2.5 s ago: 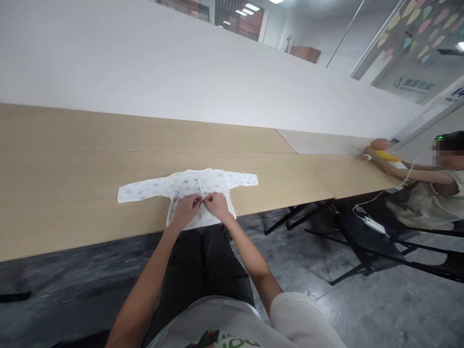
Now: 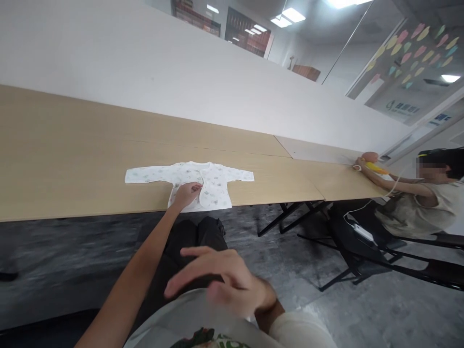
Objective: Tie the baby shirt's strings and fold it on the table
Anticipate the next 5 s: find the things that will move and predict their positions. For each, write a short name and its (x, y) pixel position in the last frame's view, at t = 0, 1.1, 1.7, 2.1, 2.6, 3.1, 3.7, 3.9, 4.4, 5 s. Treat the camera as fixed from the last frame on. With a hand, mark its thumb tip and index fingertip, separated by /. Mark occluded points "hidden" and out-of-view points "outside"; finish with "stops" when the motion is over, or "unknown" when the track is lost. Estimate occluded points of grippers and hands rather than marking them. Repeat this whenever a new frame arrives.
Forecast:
left hand: (201, 190)/(202, 189) (198, 171)/(199, 172) stops

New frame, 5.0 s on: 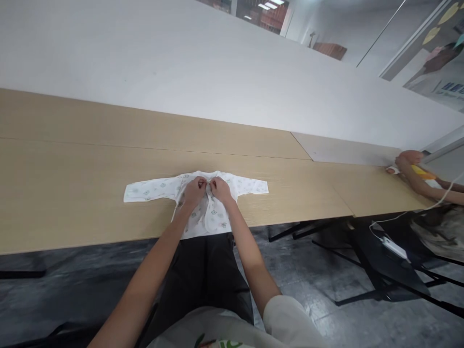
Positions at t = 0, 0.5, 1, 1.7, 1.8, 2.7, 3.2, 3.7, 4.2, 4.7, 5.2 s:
left hand: (205, 183)/(206, 181) (204, 183)/(206, 183) (204, 184)/(205, 186) (207, 194)/(208, 194) (208, 194)/(208, 195) (206, 192)/(209, 191) (204, 191)/(208, 190) (204, 190)/(206, 186) (202, 195)/(205, 192) (200, 206)/(205, 204) (208, 207)/(207, 206)
right hand: (212, 184)/(210, 186) (211, 182)/(209, 183) (212, 182)/(209, 182) (212, 194)/(210, 196) (212, 194)/(210, 196) (212, 194)/(208, 193) (209, 193)/(207, 196) (209, 193)/(209, 199) (210, 192)/(208, 194) (203, 209)/(207, 205) (213, 206)/(210, 203)

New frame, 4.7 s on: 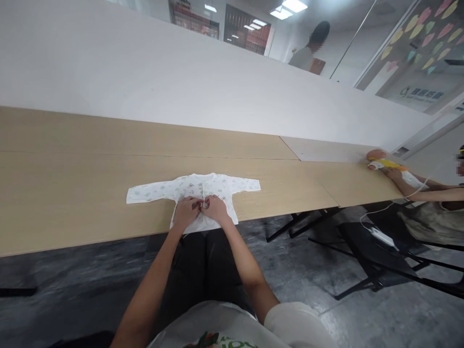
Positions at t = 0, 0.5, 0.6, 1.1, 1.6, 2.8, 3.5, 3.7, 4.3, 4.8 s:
left hand: (198, 204)/(203, 202) (206, 204)/(205, 204) (206, 205)/(205, 205) (205, 204)/(204, 206) (205, 203)/(204, 205) (206, 203)/(207, 205) (204, 204)/(204, 204) (203, 204)/(204, 203) (201, 205)/(204, 202) (200, 193)/(202, 191)
right hand: (201, 207)/(204, 203) (210, 204)/(207, 201) (211, 204)/(207, 199) (210, 204)/(208, 198) (210, 204)/(208, 201) (208, 205)/(206, 205) (209, 204)/(206, 205) (208, 203)/(204, 204) (208, 210)/(203, 206) (203, 232)/(201, 226)

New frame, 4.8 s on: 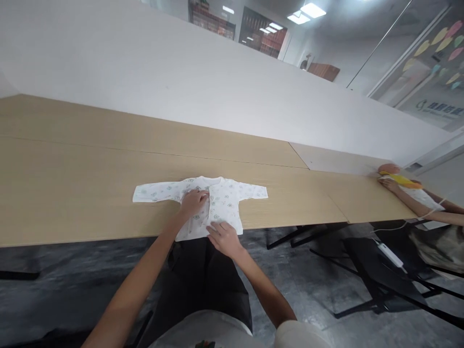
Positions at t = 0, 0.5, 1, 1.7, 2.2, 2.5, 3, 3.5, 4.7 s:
white patterned baby shirt: (210, 203) (208, 205) (207, 205) (207, 174) (207, 207) (207, 209) (209, 204) (208, 195) (208, 193)
left hand: (205, 196)/(208, 194) (180, 183)/(178, 182) (182, 182)/(178, 180) (167, 165)/(163, 166) (159, 222)/(161, 224) (163, 223)/(169, 220) (191, 185)/(190, 179) (203, 193)/(202, 187) (196, 210)/(203, 200)
right hand: (207, 238)/(205, 231) (238, 182)/(237, 179) (241, 185)/(240, 187) (247, 174)/(251, 178) (255, 217)/(256, 217) (257, 213)/(253, 213) (227, 208)/(225, 199) (240, 194)/(239, 190) (210, 203)/(209, 199)

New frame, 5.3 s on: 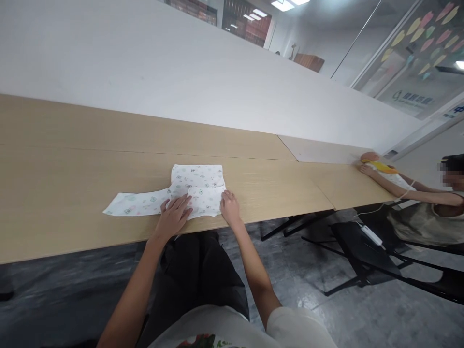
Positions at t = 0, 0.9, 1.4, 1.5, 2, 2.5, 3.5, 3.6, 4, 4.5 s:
left hand: (189, 209)/(191, 199) (179, 206)/(180, 202) (125, 207)/(109, 210) (129, 202)/(120, 201) (191, 199)/(188, 186) (168, 205)/(171, 201) (174, 214)/(182, 210) (174, 215)/(182, 210) (181, 206)/(186, 199) (185, 237)/(183, 218)
right hand: (223, 200)/(219, 195) (225, 202)/(217, 196) (224, 201)/(218, 197) (224, 200)/(218, 195) (194, 180)/(196, 180) (197, 184)/(198, 173) (214, 195)/(208, 189) (214, 195)/(207, 190) (215, 195)/(211, 195) (222, 226)/(221, 213)

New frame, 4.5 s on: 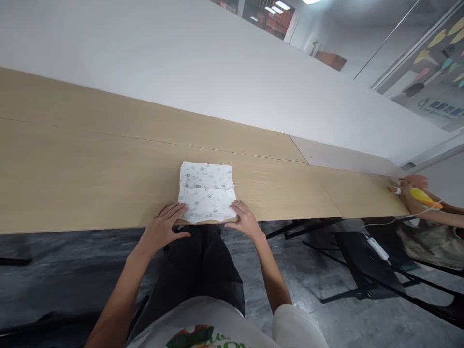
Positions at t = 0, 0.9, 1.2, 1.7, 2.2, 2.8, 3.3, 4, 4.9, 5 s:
left hand: (190, 228)/(189, 209) (181, 183)/(174, 173) (183, 186)/(174, 173) (178, 185)/(176, 177) (177, 191)/(179, 186) (179, 191)/(181, 186) (178, 191)/(180, 186) (178, 192)/(179, 185) (185, 179)/(184, 178) (185, 179)/(184, 178)
right hand: (226, 222)/(227, 208) (230, 184)/(232, 178) (230, 187)/(231, 178) (229, 184)/(230, 180) (230, 188)/(230, 185) (233, 191)/(229, 189) (233, 191)/(229, 190) (234, 189)/(229, 188) (223, 180)/(224, 180) (223, 181)/(223, 183)

